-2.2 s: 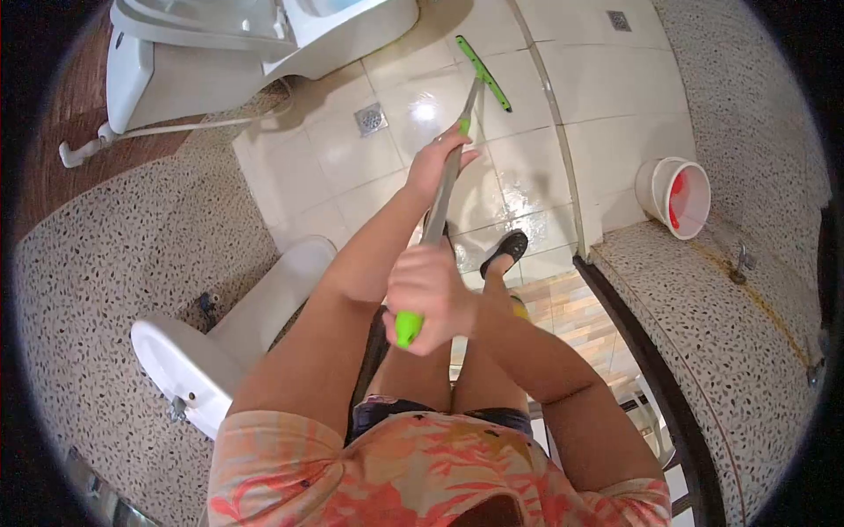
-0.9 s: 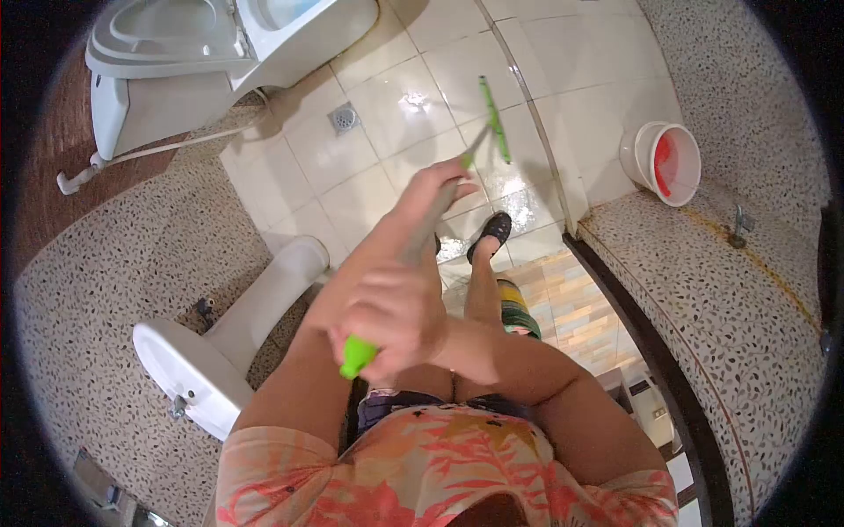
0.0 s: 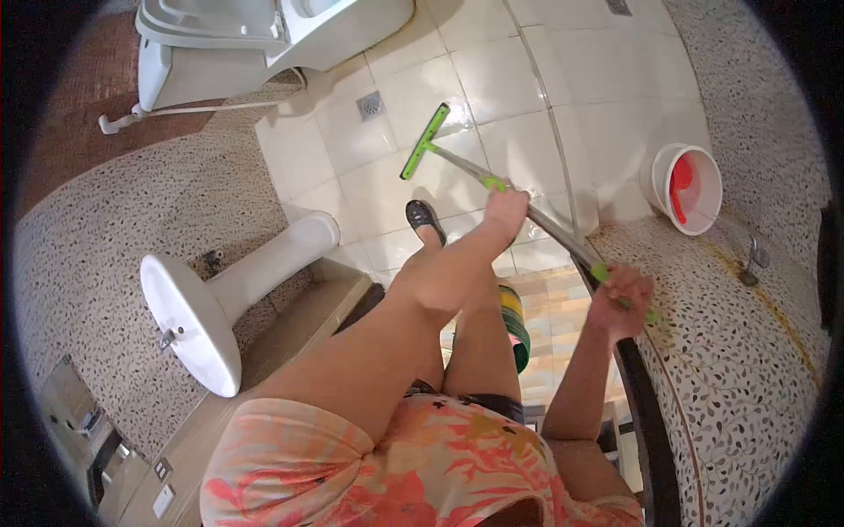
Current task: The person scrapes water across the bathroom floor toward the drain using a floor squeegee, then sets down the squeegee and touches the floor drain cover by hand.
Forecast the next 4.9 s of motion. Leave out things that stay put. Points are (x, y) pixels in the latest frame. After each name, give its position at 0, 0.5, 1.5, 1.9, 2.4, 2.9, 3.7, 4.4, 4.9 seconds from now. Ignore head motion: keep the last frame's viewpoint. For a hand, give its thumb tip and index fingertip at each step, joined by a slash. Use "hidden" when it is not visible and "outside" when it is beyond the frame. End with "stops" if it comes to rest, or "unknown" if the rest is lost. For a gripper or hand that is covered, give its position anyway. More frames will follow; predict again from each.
green floor squeegee with metal pole: (493, 183) (461, 166) (480, 139) (407, 122) (390, 72) (261, 133) (236, 158) (256, 131) (250, 149)
left hand: (520, 207)/(521, 205) (477, 184)/(480, 182) (510, 154)/(507, 152) (454, 140)/(456, 134) (466, 101)/(461, 90) (310, 149)/(303, 144) (277, 166)/(283, 168) (286, 110)/(295, 109) (288, 160)/(282, 158)
right hand: (638, 293)/(635, 297) (590, 249)/(589, 252) (641, 215)/(633, 223) (552, 159)/(551, 165) (341, 139)/(352, 144) (216, 234)/(214, 233) (195, 256)/(194, 255) (225, 182)/(224, 178) (236, 275)/(224, 262)

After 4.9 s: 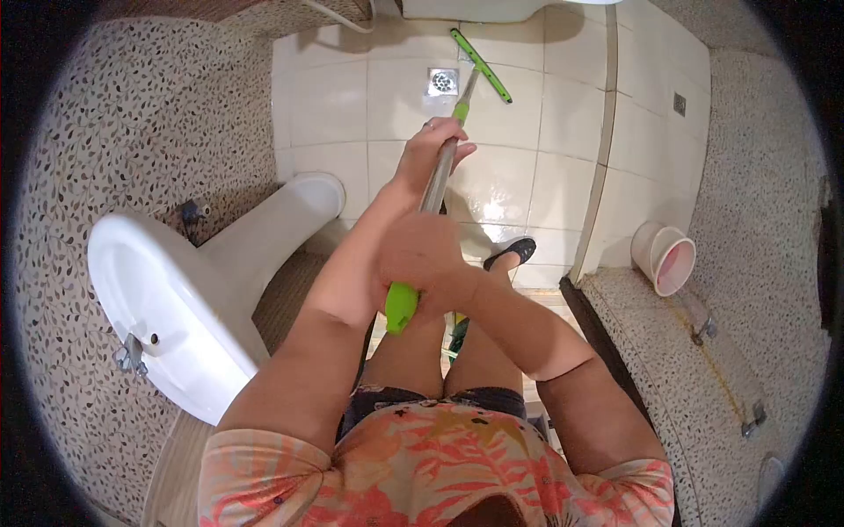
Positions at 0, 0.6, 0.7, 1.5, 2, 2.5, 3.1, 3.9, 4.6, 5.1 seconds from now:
green floor squeegee with metal pole: (460, 112) (469, 141) (487, 115) (515, 151) (484, 124) (443, 119) (482, 155) (581, 144) (602, 216) (678, 248)
left hand: (470, 148)/(462, 140) (475, 169)/(470, 166) (494, 139)/(488, 135) (507, 174)/(513, 173) (478, 150)/(473, 137) (428, 154)/(422, 132) (497, 182)/(497, 175) (545, 164)/(548, 161) (571, 227)/(565, 220) (673, 267)/(676, 254)
right hand: (399, 317)/(382, 295) (427, 351)/(424, 332) (462, 315)/(461, 296) (530, 322)/(545, 327) (503, 288)/(519, 276) (517, 308)/(532, 285) (576, 260)/(582, 256) (610, 264)/(614, 263) (630, 317)/(634, 318) (722, 333)/(716, 337)

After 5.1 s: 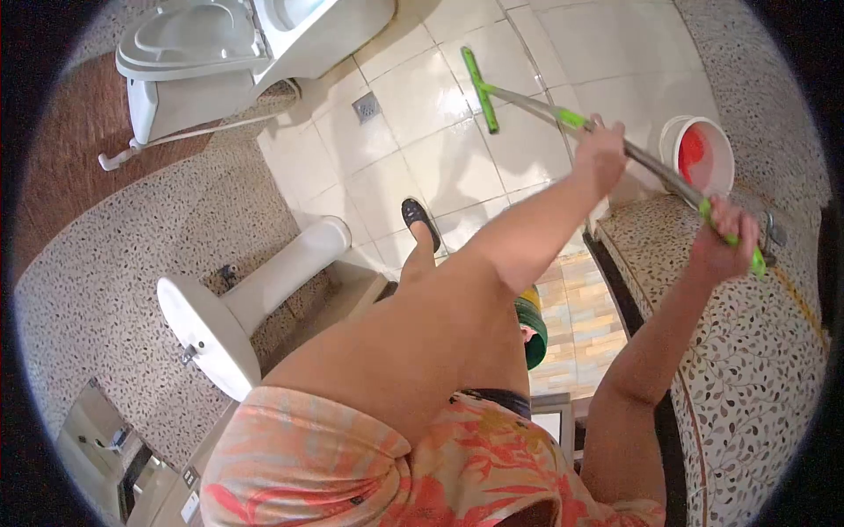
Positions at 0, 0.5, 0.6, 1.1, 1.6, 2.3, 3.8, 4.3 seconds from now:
green floor squeegee with metal pole: (570, 119) (472, 86) (466, 84) (432, 87) (484, 121) (479, 173) (481, 182) (491, 162)
left hand: (615, 152)/(610, 132) (529, 101)/(518, 91) (526, 99)/(516, 89) (484, 92)/(475, 84) (530, 144)/(527, 139) (510, 196)/(512, 187) (515, 221)/(515, 213) (527, 192)/(529, 181)
right hand: (742, 221)/(732, 234) (635, 95)/(641, 113) (632, 90)/(636, 108) (563, 75)/(559, 83) (707, 202)/(689, 184) (615, 250)/(611, 259) (616, 298)/(612, 289) (628, 279)/(627, 280)

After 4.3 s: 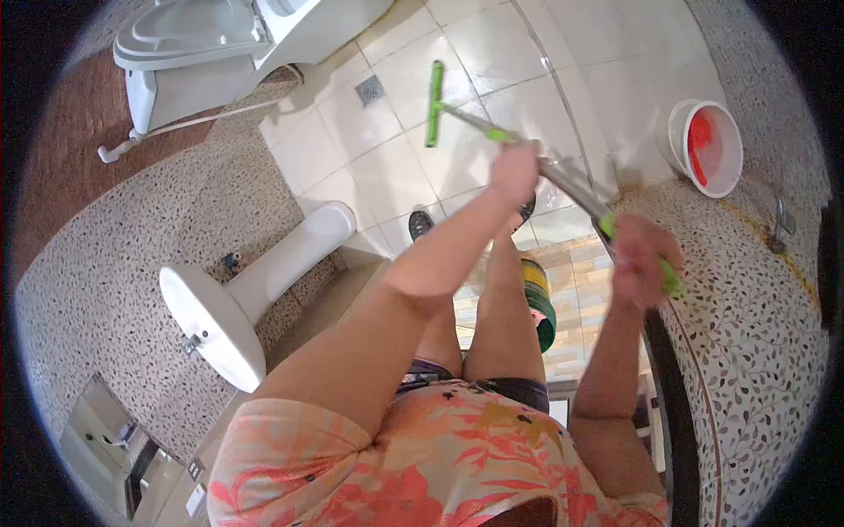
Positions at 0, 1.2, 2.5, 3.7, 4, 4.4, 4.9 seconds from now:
green floor squeegee with metal pole: (500, 136) (290, 194) (263, 131) (304, 81) (333, 67) (367, 114) (387, 37)
left hand: (537, 169)/(539, 158) (330, 192)/(330, 197) (314, 129)/(315, 131) (360, 101)/(354, 100) (367, 89)/(370, 83) (400, 151)/(395, 140) (418, 69)/(413, 65)
right hand: (646, 255)/(644, 257) (252, 218)/(259, 212) (261, 130)/(261, 123) (324, 128)/(315, 115) (366, 129)/(372, 123) (410, 223)/(411, 220) (415, 121)/(422, 119)

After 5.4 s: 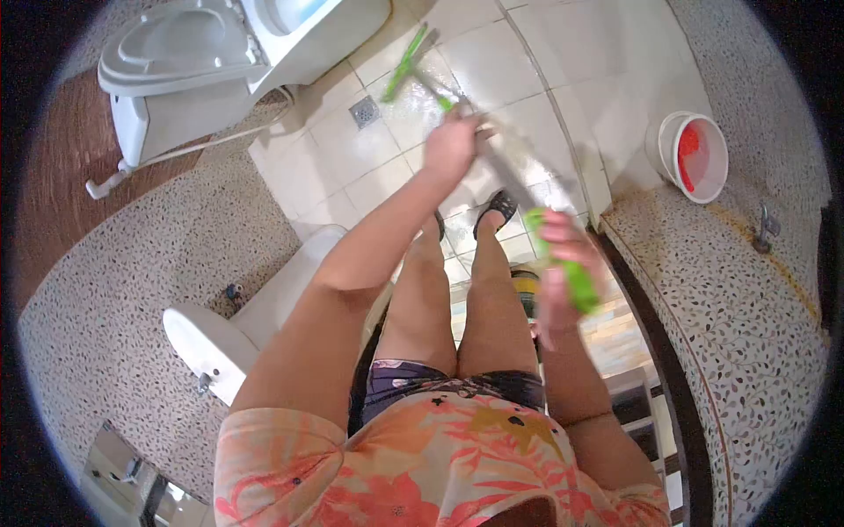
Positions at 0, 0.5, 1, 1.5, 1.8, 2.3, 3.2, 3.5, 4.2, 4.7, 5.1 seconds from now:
green floor squeegee with metal pole: (446, 105) (373, 139) (312, 206) (379, 197) (521, 181) (464, 184) (477, 231) (431, 199) (512, 215) (414, 138) (343, 155)
left hand: (488, 135)/(478, 123) (406, 167)/(399, 155) (342, 230)/(334, 217) (444, 201)/(436, 195) (571, 203)/(567, 193) (499, 192)/(486, 189) (506, 251)/(506, 246) (453, 217)/(454, 214) (542, 238)/(540, 229) (476, 135)/(458, 136) (390, 167)/(380, 164)
right hand: (540, 265)/(545, 250) (347, 315)/(342, 298) (297, 355)/(294, 345) (404, 372)/(423, 365) (674, 317)/(664, 313) (580, 273)/(578, 279) (600, 319)/(593, 321) (541, 281)/(535, 287) (630, 333)/(626, 337) (513, 258)/(526, 251) (335, 305)/(342, 303)

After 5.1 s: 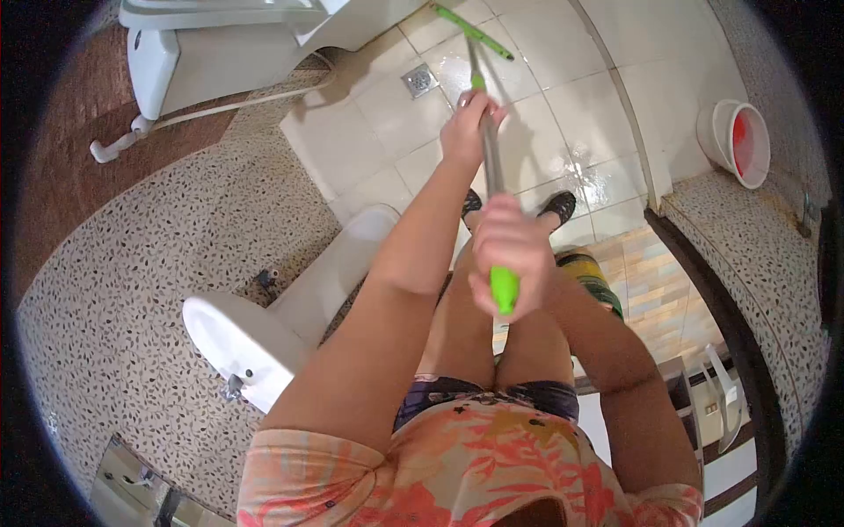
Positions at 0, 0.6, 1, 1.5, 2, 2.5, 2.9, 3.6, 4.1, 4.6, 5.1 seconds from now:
green floor squeegee with metal pole: (477, 83) (413, 151) (380, 93) (441, 141) (396, 108) (487, 81) (494, 125) (642, 207) (569, 149) (642, 84) (463, 162)
left hand: (507, 115)/(494, 111) (450, 180)/(439, 178) (432, 101)/(425, 102) (483, 173)/(467, 159) (420, 125)/(424, 118) (486, 115)/(498, 108) (508, 160)/(500, 153) (649, 257)/(649, 230) (574, 186)/(576, 174) (625, 119)/(611, 109) (469, 207)/(463, 202)
right hand: (481, 273)/(501, 268) (416, 348)/(424, 344) (412, 264)/(418, 264) (477, 314)/(484, 314) (454, 200)/(462, 192) (573, 221)/(585, 199) (558, 249)/(560, 246) (728, 334)/(722, 330) (671, 256)/(670, 259) (637, 267)/(660, 250) (433, 374)/(436, 355)

